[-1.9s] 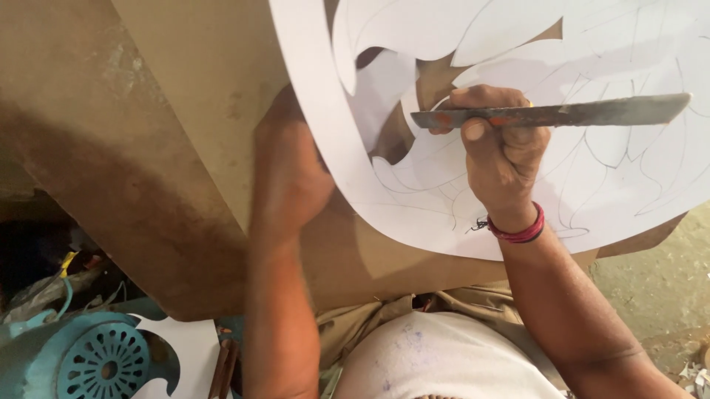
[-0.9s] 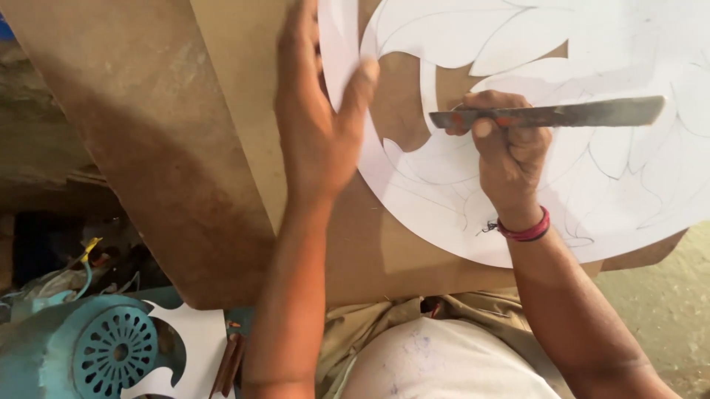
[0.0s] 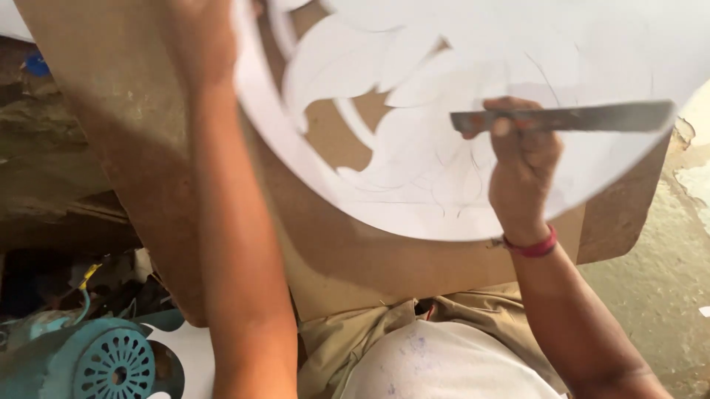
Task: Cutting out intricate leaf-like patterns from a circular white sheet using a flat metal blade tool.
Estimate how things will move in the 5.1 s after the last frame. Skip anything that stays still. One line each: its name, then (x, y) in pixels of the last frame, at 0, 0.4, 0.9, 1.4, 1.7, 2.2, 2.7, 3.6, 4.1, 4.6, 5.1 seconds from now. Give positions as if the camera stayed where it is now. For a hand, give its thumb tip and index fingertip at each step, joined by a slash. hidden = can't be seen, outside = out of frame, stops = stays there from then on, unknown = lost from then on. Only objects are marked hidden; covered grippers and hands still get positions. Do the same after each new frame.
flat metal blade tool: (561, 119) (530, 191) (568, 134) (587, 115) (589, 112) (563, 118) (563, 115) (573, 73) (562, 66) (613, 121) (617, 115)
circular white sheet with leaf pattern: (488, 55) (311, 34) (325, 49) (333, 48) (332, 51) (324, 42) (294, 63) (252, 32) (243, 67) (237, 67) (230, 68)
left hand: (190, 10)/outside (200, 147)/(157, 124) (252, 197)/(225, 174) (282, 210)/(254, 183) (287, 214)/(257, 187) (357, 170)/(333, 141) (427, 142)/(403, 70) (427, 125)/(403, 62) (426, 129)/(391, 85) (423, 130)/(373, 85) (426, 131)/(399, 86)
right hand: (499, 126)/(495, 117) (478, 186)/(471, 177) (515, 133)/(520, 127) (537, 109)/(536, 109) (536, 108)/(537, 108) (513, 115)/(517, 104) (510, 111)/(511, 99) (513, 77)/(506, 72) (503, 78)/(497, 68) (550, 118)/(554, 115) (550, 113)/(554, 111)

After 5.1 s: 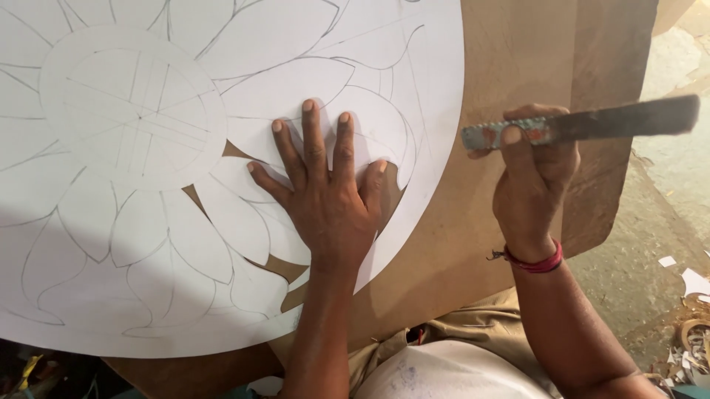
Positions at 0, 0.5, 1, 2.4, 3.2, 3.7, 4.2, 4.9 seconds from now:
flat metal blade tool: (580, 125) (491, 47) (450, 53) (471, 71) (463, 49) (449, 54) (485, 57) (484, 100)
circular white sheet with leaf pattern: (140, 117) (140, 126) (147, 127) (140, 135) (131, 134) (129, 132) (127, 134) (134, 131)
left hand: (383, 159)/(345, 116) (393, 153)/(349, 102) (393, 154)/(349, 99) (384, 147)/(339, 101) (388, 156)/(342, 103) stops
right hand: (512, 128)/(516, 126) (447, 61)/(445, 58) (439, 63)/(444, 40) (414, 98)/(412, 87) (417, 71)/(414, 62) (407, 76)/(403, 67) (411, 91)/(414, 78) (412, 111)/(408, 109)

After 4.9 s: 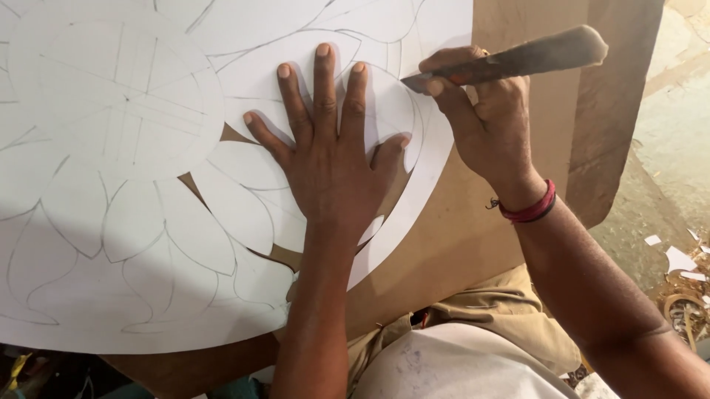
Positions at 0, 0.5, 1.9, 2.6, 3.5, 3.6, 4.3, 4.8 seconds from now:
flat metal blade tool: (505, 64) (483, 44) (477, 66) (484, 79) (492, 108) (494, 112) (510, 128) (604, 21)
circular white sheet with leaf pattern: (126, 100) (124, 103) (163, 134) (177, 138) (188, 150) (188, 151) (186, 143) (92, 108)
left hand: (408, 131)/(356, 68) (407, 128)/(352, 68) (399, 124)/(341, 69) (391, 129)/(338, 71) (407, 125)/(342, 70) (407, 125)/(342, 71) (405, 129)/(337, 73) (399, 133)/(339, 65)
right hand: (427, 78)/(422, 76) (419, 65)/(416, 60) (421, 96)/(422, 94) (428, 108)/(426, 102) (431, 127)/(430, 128) (429, 126)/(431, 130) (430, 140)/(426, 136) (512, 44)/(510, 51)

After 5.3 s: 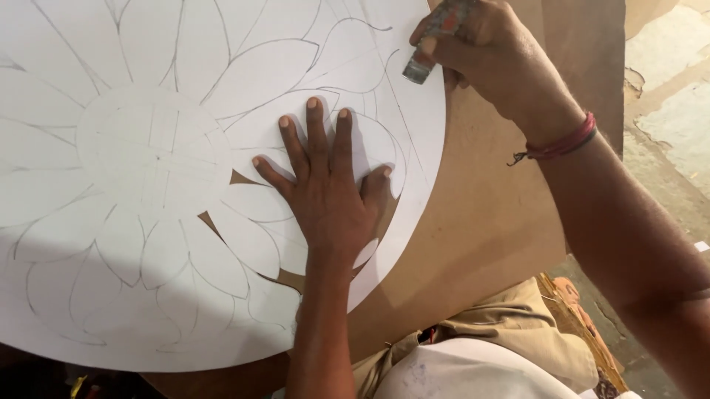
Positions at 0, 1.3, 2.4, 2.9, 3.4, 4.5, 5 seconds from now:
flat metal blade tool: (446, 20) (432, 110) (366, 132) (385, 127) (408, 132) (431, 145) (450, 152)
circular white sheet with leaf pattern: (156, 158) (347, 131) (334, 156) (335, 158) (336, 157) (361, 151) (364, 110)
left hand: (387, 162)/(342, 112) (371, 186)/(326, 113) (357, 175)/(304, 123) (356, 176)/(301, 124) (354, 182)/(303, 130) (361, 188)/(313, 137) (357, 201)/(296, 151)
right hand: (431, 46)/(426, 45) (377, 137)/(378, 138) (356, 149)/(346, 153) (365, 156)/(361, 156) (366, 164)/(362, 157) (388, 164)/(385, 166) (392, 177)/(393, 175)

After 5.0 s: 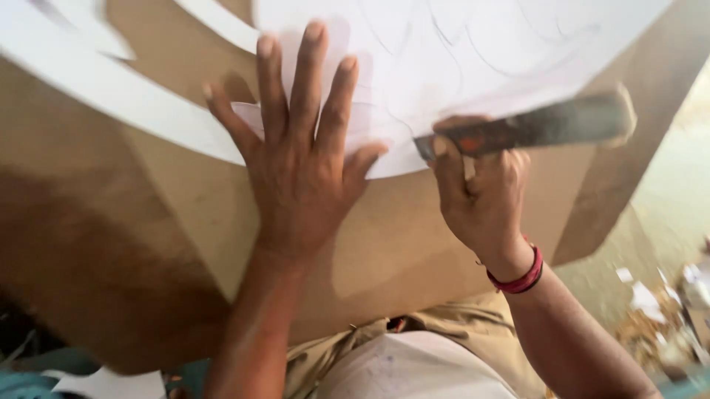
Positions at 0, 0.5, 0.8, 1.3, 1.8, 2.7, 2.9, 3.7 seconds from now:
flat metal blade tool: (524, 129) (534, 151) (487, 140) (406, 109) (320, 86) (281, 98) (284, 101) (325, 101)
circular white sheet with leaf pattern: (444, 44) (421, 1) (409, 22) (397, 30) (403, 99) (384, 110) (390, 108) (401, 112)
left hand: (388, 153)/(343, 67) (317, 152)/(201, 95) (314, 162)/(192, 89) (286, 154)/(173, 99) (298, 171)/(180, 93) (307, 173)/(184, 114) (306, 172)/(188, 112) (304, 171)/(205, 116)
right hand: (442, 138)/(444, 136) (454, 148)/(449, 144) (391, 139)/(394, 118) (322, 125)/(321, 112) (266, 122)/(267, 125) (256, 136)/(267, 142) (261, 136)/(263, 143) (301, 141)/(310, 150)

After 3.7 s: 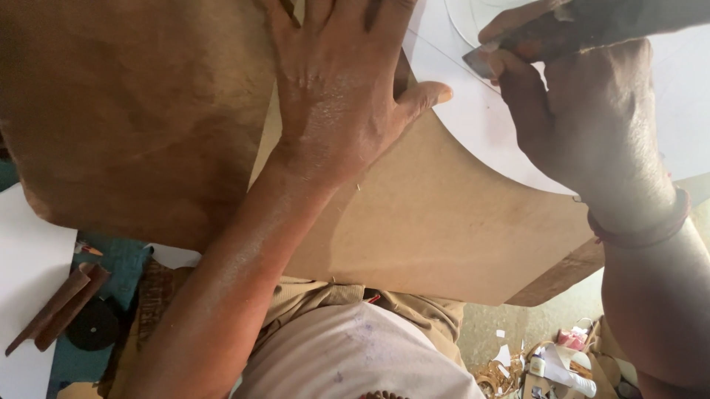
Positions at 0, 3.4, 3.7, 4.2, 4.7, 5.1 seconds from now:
flat metal blade tool: (593, 22) (594, 159) (624, 96) (564, 7) (555, 3) (555, 8)
circular white sheet with leaf pattern: (671, 72) (549, 59) (568, 30) (636, 65) (637, 64) (476, 102)
left hand: (441, 98)/outside (422, 99)/outside (427, 102)/outside (429, 102)/outside (432, 103)/outside (424, 106)/outside
right hand: (508, 57)/(508, 72) (530, 133)/(525, 134) (563, 96)/(538, 100) (497, 29)/(485, 19) (499, 26)/(476, 34) (491, 53)/(491, 69)

